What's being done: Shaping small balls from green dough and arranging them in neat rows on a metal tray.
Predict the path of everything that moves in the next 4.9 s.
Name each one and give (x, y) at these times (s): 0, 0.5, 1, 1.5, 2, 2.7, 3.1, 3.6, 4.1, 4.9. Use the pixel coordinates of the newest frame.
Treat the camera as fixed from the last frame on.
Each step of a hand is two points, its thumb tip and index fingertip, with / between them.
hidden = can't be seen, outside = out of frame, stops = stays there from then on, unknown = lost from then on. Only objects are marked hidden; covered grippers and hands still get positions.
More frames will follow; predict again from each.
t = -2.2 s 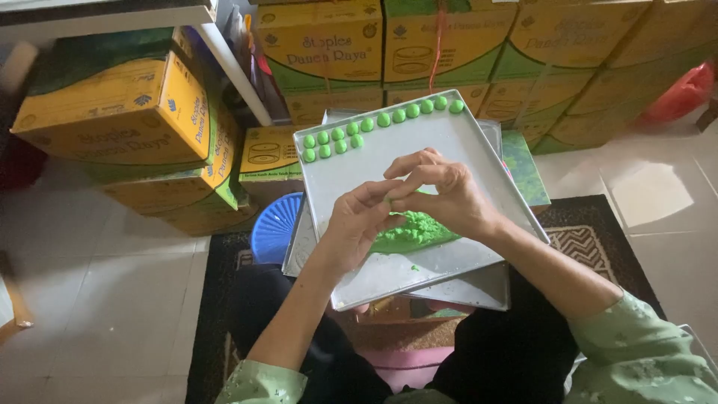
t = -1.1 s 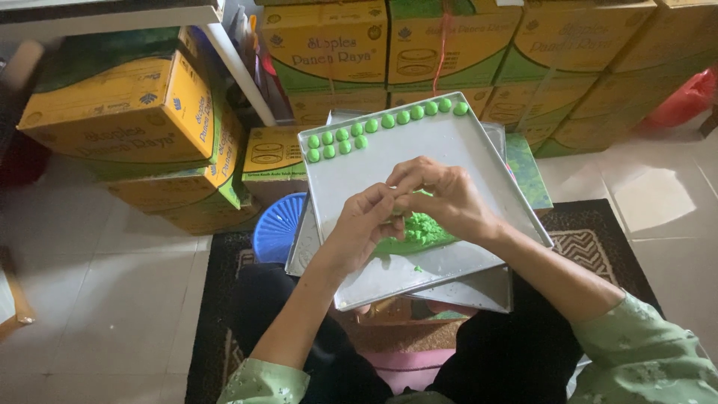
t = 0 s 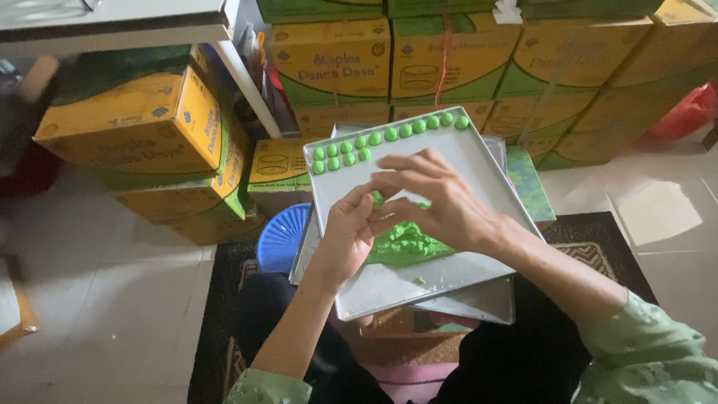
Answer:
left hand: (372, 193)/(386, 178) (311, 179)/(357, 152) (325, 180)/(374, 158) (312, 178)/(367, 155) (304, 176)/(366, 153) (330, 185)/(385, 166) (378, 189)/(409, 187) (361, 189)/(366, 179) (365, 191)/(370, 174) (383, 197)/(388, 181)
right hand: (381, 207)/(368, 178) (352, 294)/(322, 236) (359, 313)/(324, 244) (363, 283)/(343, 222) (375, 261)/(355, 211) (372, 228)/(362, 199) (378, 222)/(376, 188) (401, 211)/(400, 206) (405, 214)/(404, 211) (392, 204)/(391, 199)

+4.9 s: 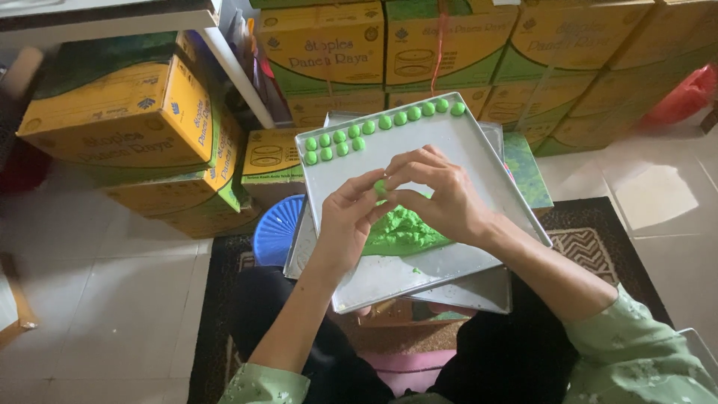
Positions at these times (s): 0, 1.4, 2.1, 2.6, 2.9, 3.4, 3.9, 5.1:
left hand: (377, 189)/(382, 172) (364, 183)/(389, 170) (325, 172)/(374, 149) (318, 175)/(378, 151) (304, 167)/(357, 141) (319, 176)/(377, 152) (290, 168)/(347, 139) (305, 172)/(363, 149)
right hand: (387, 196)/(385, 191) (376, 205)/(367, 184) (351, 296)/(320, 237) (357, 286)/(328, 223) (355, 311)/(318, 252) (351, 272)/(333, 219) (360, 276)/(341, 224) (352, 280)/(338, 236)

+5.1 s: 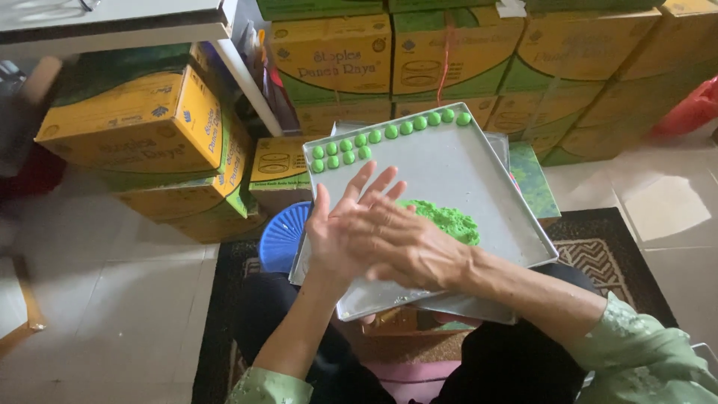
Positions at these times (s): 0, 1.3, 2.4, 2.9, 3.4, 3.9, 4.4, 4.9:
small green dough ball: hidden (387, 208) (382, 217) (355, 230) (359, 226) (362, 222) (376, 206) (391, 142)
left hand: (312, 181)/(370, 159) (362, 192)/(412, 196) (347, 188)/(395, 172) (306, 180)/(362, 157) (316, 181)/(370, 161) (323, 187)/(376, 165) (361, 189)/(399, 187) (384, 274)/(429, 309)
right hand: (357, 288)/(344, 245) (375, 227)/(379, 199) (371, 234)/(369, 209) (366, 263)/(347, 219) (365, 309)/(340, 266) (363, 242)/(354, 208) (370, 221)/(366, 192) (392, 151)/(389, 137)

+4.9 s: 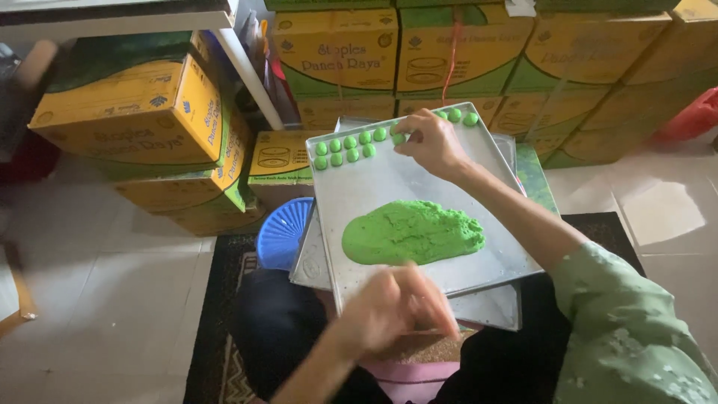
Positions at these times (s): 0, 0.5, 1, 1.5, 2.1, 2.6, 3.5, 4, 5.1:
small green dough ball: (399, 139) (385, 147) stops
left hand: (393, 278)/(437, 314) (462, 343)/(471, 348) (492, 350)/(493, 352) (463, 332)/(452, 320) (502, 366)/(519, 360) (426, 215)/(443, 209) (390, 208)/(405, 190) (391, 211)/(398, 188) (405, 211)/(396, 188)
right hand: (398, 149)/(396, 134) (392, 152)/(378, 139) (406, 142)/(389, 141) (425, 133)/(413, 132) (410, 241)/(393, 215) (410, 238)/(398, 215) (404, 216)/(407, 206) (411, 210)/(403, 195) (399, 210)/(394, 187)

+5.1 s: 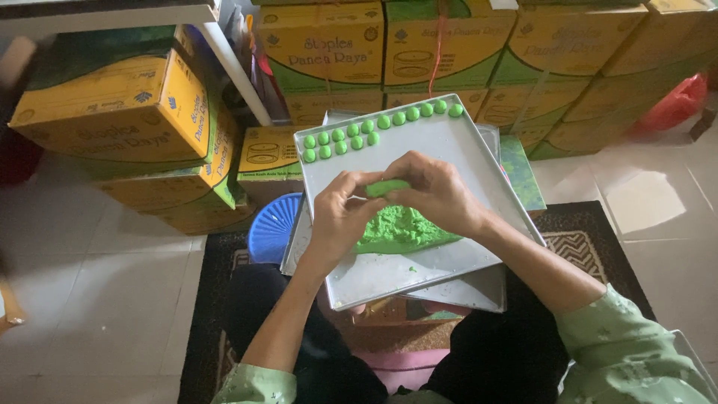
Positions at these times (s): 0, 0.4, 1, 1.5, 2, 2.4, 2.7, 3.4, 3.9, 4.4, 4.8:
small green dough ball: (385, 189) (378, 190) (359, 185) (375, 189) (356, 180) (372, 187) (378, 192) (381, 197) (383, 192) hidden hidden
left hand: (390, 199)/(381, 177) (380, 191)/(378, 182) (360, 182)/(362, 170) (386, 197)/(382, 176) (353, 177)/(356, 164) (365, 187)/(374, 175) (376, 189)/(396, 175) (383, 190)/(398, 183) (374, 185)/(403, 176) (317, 170)/(382, 155) (330, 173)/(390, 156)
right hand: (384, 198)/(379, 176) (390, 198)/(384, 183) (391, 209)/(379, 199) (385, 198)/(377, 179) (387, 210)/(378, 198) (378, 193)/(369, 172) (377, 196)/(376, 174) (383, 196)/(376, 176) (380, 201)/(371, 180) (361, 224)/(352, 178) (350, 290)/(319, 228)

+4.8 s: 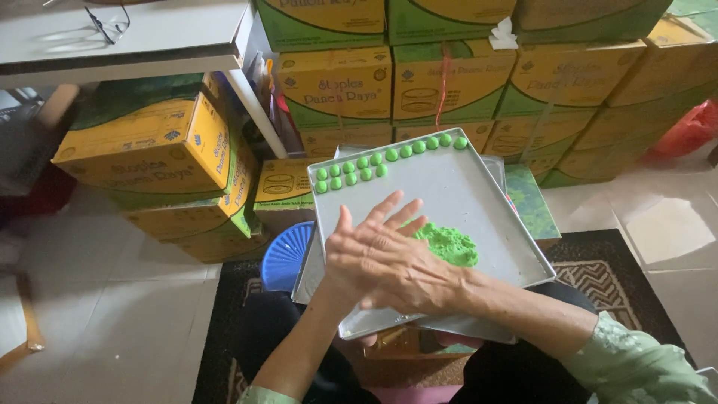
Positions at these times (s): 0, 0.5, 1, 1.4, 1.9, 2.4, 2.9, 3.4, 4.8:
small green dough ball: hidden hidden hidden hidden hidden hidden hidden (356, 247) (385, 225)
left hand: (339, 204)/(396, 188) (315, 199)/(374, 176) (300, 197)/(361, 171) (307, 198)/(369, 177) (311, 195)/(365, 172) (315, 200)/(376, 180) (308, 195)/(363, 173) (323, 202)/(377, 183) (376, 212)/(408, 229)
right hand: (358, 317)/(328, 256) (362, 298)/(340, 242) (365, 287)/(346, 224) (361, 283)/(347, 230) (362, 319)/(339, 269) (355, 293)/(338, 243) (368, 308)/(350, 267) (365, 266)/(347, 238) (373, 244)/(378, 202)

